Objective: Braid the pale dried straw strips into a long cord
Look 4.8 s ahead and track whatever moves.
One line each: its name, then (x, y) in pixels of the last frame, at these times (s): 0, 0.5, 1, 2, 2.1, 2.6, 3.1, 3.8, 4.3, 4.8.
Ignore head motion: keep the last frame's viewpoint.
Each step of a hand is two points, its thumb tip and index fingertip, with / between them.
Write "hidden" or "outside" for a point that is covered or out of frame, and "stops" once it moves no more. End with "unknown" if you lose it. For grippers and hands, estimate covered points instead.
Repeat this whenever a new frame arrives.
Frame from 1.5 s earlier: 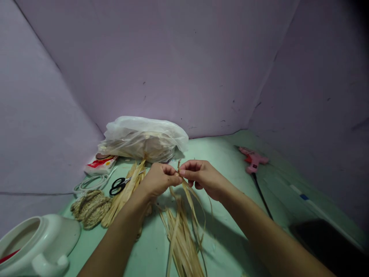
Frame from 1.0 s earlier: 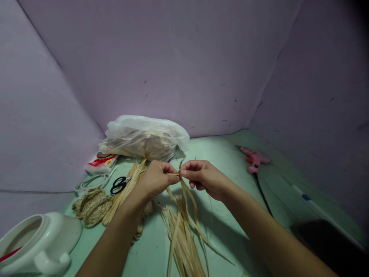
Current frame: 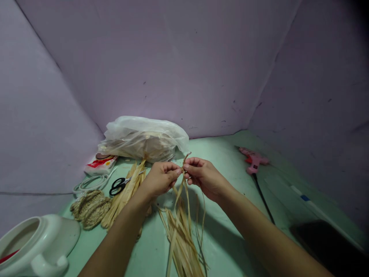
partly braided pale straw strips: (184, 178) (183, 178) (182, 175) (184, 174) (183, 174) (183, 178) (180, 178) (182, 178) (181, 177) (173, 178)
left hand: (185, 170)/(183, 178) (185, 173)/(178, 180) (180, 170)/(175, 178) (179, 171)/(179, 172) (176, 167)/(176, 163) (183, 174)/(184, 182) (180, 175)/(181, 180) (182, 174)/(181, 177) (181, 171)/(178, 176) unknown
right hand: (182, 167)/(186, 165) (183, 167)/(186, 164) (183, 168)/(186, 165) (183, 168)/(185, 166) (183, 168)/(185, 166) (181, 172)/(183, 170) (184, 174)/(182, 173) (184, 173)/(184, 174) (182, 173)/(180, 173) (178, 183)/(173, 183)

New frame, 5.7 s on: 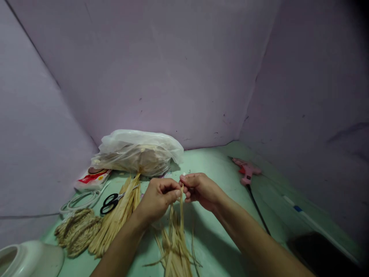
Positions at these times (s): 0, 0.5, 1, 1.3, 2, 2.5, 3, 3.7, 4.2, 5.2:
partly braided pale straw strips: (182, 194) (174, 189) (174, 191) (173, 192) (174, 191) (180, 188) stops
left hand: (184, 192)/(185, 197) (179, 183)/(177, 187) (178, 184)/(174, 190) (177, 184)/(176, 190) (177, 182)/(174, 185) (178, 183)/(173, 176) (178, 181)/(176, 181) (176, 183)/(177, 187) (176, 181)/(174, 186) (179, 184)/(173, 191)
right hand: (178, 176)/(182, 187) (175, 182)/(174, 183) (175, 185)/(175, 190) (177, 183)/(174, 187) (177, 179)/(175, 179) (176, 179)/(174, 181) (175, 180)/(171, 182) (175, 184)/(174, 182) (177, 183)/(178, 181) (178, 184)/(176, 183)

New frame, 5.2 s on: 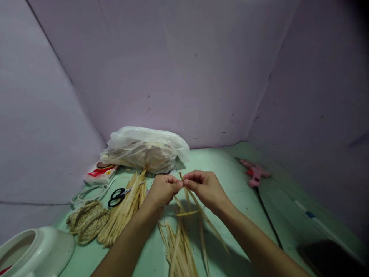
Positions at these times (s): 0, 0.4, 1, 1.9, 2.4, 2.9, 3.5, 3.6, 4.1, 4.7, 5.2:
left hand: (185, 182)/(179, 188) (181, 181)/(181, 188) (177, 183)/(179, 187) (187, 178)/(189, 186) (185, 180)/(187, 187) (183, 177)/(184, 185) (181, 180)/(181, 184) (183, 182)/(182, 185) (181, 180)/(184, 183) (182, 183)/(183, 188) (183, 178)/(185, 179)
right hand: (185, 182)/(182, 181) (185, 181)/(185, 186) (180, 194)/(181, 196) (186, 175)/(182, 180) (181, 181)/(181, 187) (183, 177)/(184, 186) (184, 177)/(182, 183) (185, 177)/(182, 180) (186, 179)/(186, 181) (187, 175)/(183, 176) (181, 181)/(184, 188)

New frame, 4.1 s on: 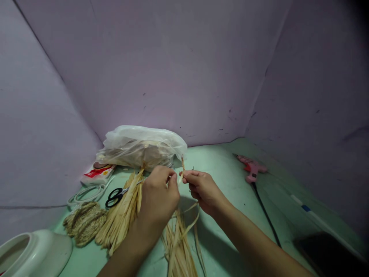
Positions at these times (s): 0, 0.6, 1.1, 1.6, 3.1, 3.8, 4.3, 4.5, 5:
left hand: (178, 179)/(181, 181) (179, 182)/(180, 186) (180, 176)/(182, 178) (181, 178)/(182, 183) (175, 178)/(173, 185) (180, 180)/(180, 188) (183, 180)/(182, 191) (180, 177)/(181, 178) (179, 183)/(179, 190)
right hand: (183, 178)/(183, 179) (183, 174)/(180, 175) (178, 180)/(181, 186) (177, 178)/(181, 187) (179, 182)/(180, 184) (183, 174)/(179, 178) (183, 173)/(184, 179) (179, 177)/(181, 183) (178, 182)/(178, 182)

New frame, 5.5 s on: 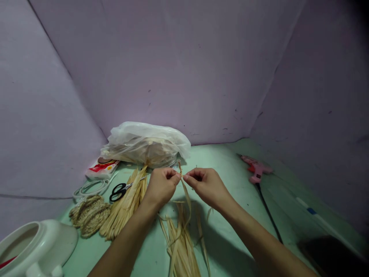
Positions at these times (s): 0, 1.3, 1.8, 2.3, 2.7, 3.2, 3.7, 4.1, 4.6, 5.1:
partly braided pale straw strips: (183, 182) (183, 176) (182, 178) (175, 182) (179, 180) (182, 181) (187, 178) (188, 178) (183, 183) (182, 181)
left hand: (182, 174)/(180, 182) (181, 171)/(181, 179) (182, 173)/(181, 173) (175, 172)/(175, 173) (178, 174)/(178, 175) (184, 177)/(184, 175) (185, 182)/(186, 186) (186, 181)/(187, 185) (187, 183)/(184, 191) (182, 179)/(181, 186)
right hand: (185, 176)/(184, 181) (191, 179)/(179, 173) (191, 179)/(177, 177) (180, 191)/(175, 193) (187, 171)/(185, 171) (182, 180)/(184, 184) (188, 176)/(187, 176) (188, 178)/(188, 179) (181, 182)/(182, 186) (184, 178)/(181, 178)

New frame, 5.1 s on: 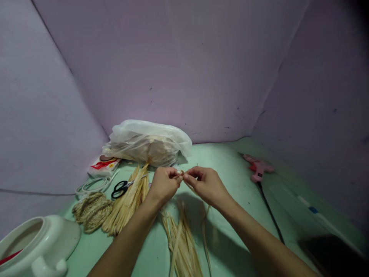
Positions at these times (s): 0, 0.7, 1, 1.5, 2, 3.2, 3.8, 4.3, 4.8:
partly braided pale straw strips: (183, 178) (179, 179) (182, 179) (195, 183) (186, 178) (203, 177) (194, 169) stops
left hand: (184, 177)/(182, 183) (178, 175)/(180, 175) (180, 179)/(182, 180) (194, 182)/(197, 188) (188, 175)/(185, 180) (202, 177)/(203, 180) (196, 167)/(195, 173) (197, 165)/(195, 168) (195, 166)/(194, 166)
right hand: (185, 176)/(183, 176) (181, 191)/(178, 189) (183, 184)/(183, 184) (194, 166)/(193, 172) (196, 162)/(191, 169) (203, 163)/(203, 168) (195, 165)/(196, 169) (195, 166)/(192, 166) (195, 165)/(193, 167)

